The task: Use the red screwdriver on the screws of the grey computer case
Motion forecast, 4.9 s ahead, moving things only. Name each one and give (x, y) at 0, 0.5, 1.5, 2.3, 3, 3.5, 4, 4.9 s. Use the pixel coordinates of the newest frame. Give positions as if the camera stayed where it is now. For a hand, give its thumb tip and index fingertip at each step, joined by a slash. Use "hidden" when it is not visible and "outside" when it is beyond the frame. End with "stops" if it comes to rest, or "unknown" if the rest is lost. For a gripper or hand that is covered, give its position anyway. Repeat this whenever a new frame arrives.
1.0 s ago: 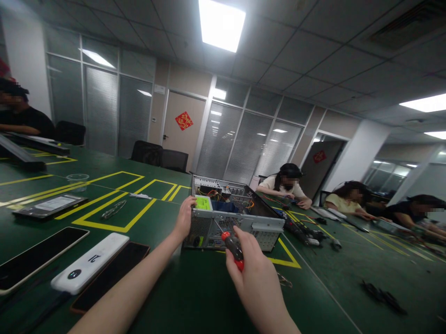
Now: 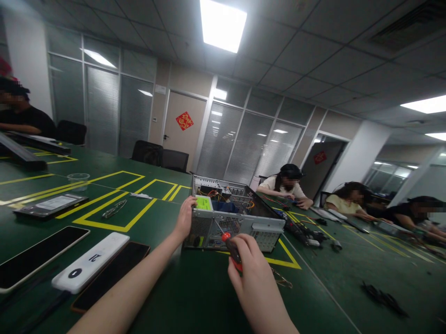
red and black screwdriver: (229, 241) (229, 241) (198, 262) (197, 263) (192, 264) (190, 266) (188, 270) (181, 278)
right hand: (234, 257)/(225, 242) (234, 255)/(227, 238) (203, 280)/(193, 266) (203, 282)/(192, 268) (184, 292)/(183, 271) (185, 298)/(181, 273) (178, 309)/(176, 285) outside/(168, 303)

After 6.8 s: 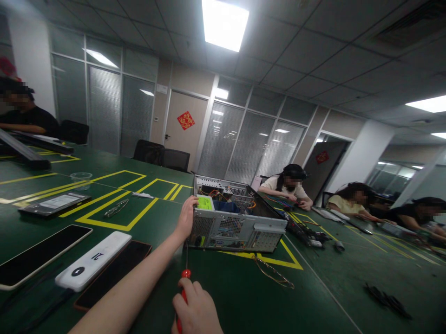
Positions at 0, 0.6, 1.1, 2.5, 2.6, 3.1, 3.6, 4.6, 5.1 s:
red and black screwdriver: (185, 276) (216, 253) (214, 251) (232, 243) stops
right hand: (175, 321)/(173, 303) (209, 287)/(201, 277) (210, 283)/(202, 275) (237, 257)/(232, 243) (236, 254)/(233, 244) (237, 256)/(233, 246) (239, 270)/(227, 250) (227, 265)/(227, 249) (230, 253)/(233, 250)

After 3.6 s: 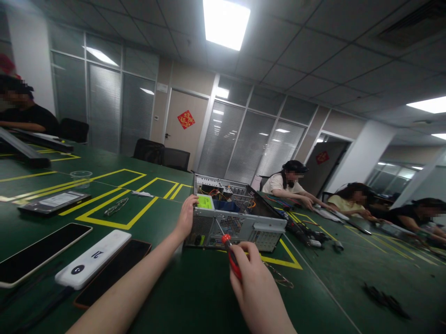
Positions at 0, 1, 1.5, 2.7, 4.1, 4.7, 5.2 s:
red and black screwdriver: (229, 244) (228, 244) (231, 242) (232, 242) (230, 245) (200, 266) (199, 265)
right hand: (239, 269)/(227, 249) (227, 264)/(226, 248) (230, 252)/(233, 249) (235, 251)/(234, 248) (234, 259)/(236, 258) (203, 285)/(201, 263) (202, 283)/(200, 261)

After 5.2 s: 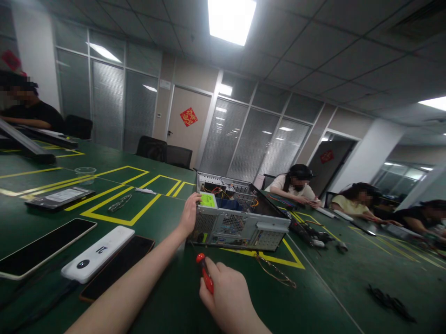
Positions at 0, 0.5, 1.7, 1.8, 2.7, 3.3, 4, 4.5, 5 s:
red and black screwdriver: (202, 263) (201, 265) (188, 273) (188, 273) (195, 270) (197, 272) (197, 271) (195, 275) (193, 276)
right hand: (205, 281)/(203, 259) (203, 287)/(202, 265) outside/(176, 299) (178, 333)/(178, 297) (197, 299)/(186, 288) (194, 306)/(204, 272) (196, 277)/(192, 285) (199, 275)/(189, 287) (200, 277)/(188, 287)

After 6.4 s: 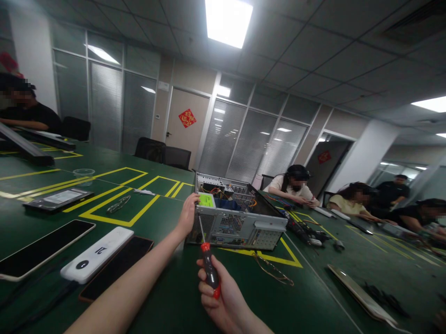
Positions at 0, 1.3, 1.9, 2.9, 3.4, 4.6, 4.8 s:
red and black screwdriver: (207, 254) (203, 251) (210, 248) (203, 252) (212, 248) (199, 275) (200, 275)
right hand: (209, 254)/(200, 262) (217, 260)/(199, 262) (211, 252)/(208, 262) (212, 263)/(197, 263) (213, 253)/(209, 263) (200, 284)/(183, 297) (201, 283)/(183, 296)

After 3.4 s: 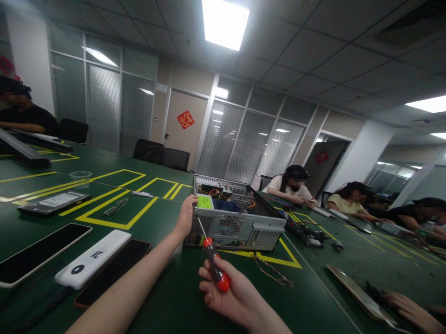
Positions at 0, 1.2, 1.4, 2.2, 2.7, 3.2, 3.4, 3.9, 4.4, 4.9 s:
red and black screwdriver: (210, 250) (198, 278) (198, 278) (199, 277) (198, 278) (214, 279) (215, 280) (207, 279) (209, 279) (210, 277)
right hand: (211, 255)/(207, 265) (199, 286)/(181, 300) (199, 285)/(181, 299) (199, 285)/(183, 298) (195, 288)/(182, 305) (207, 294)/(210, 286) (208, 290)/(210, 286) (212, 307)/(203, 290) (209, 292)/(203, 291) (205, 295)/(204, 292)

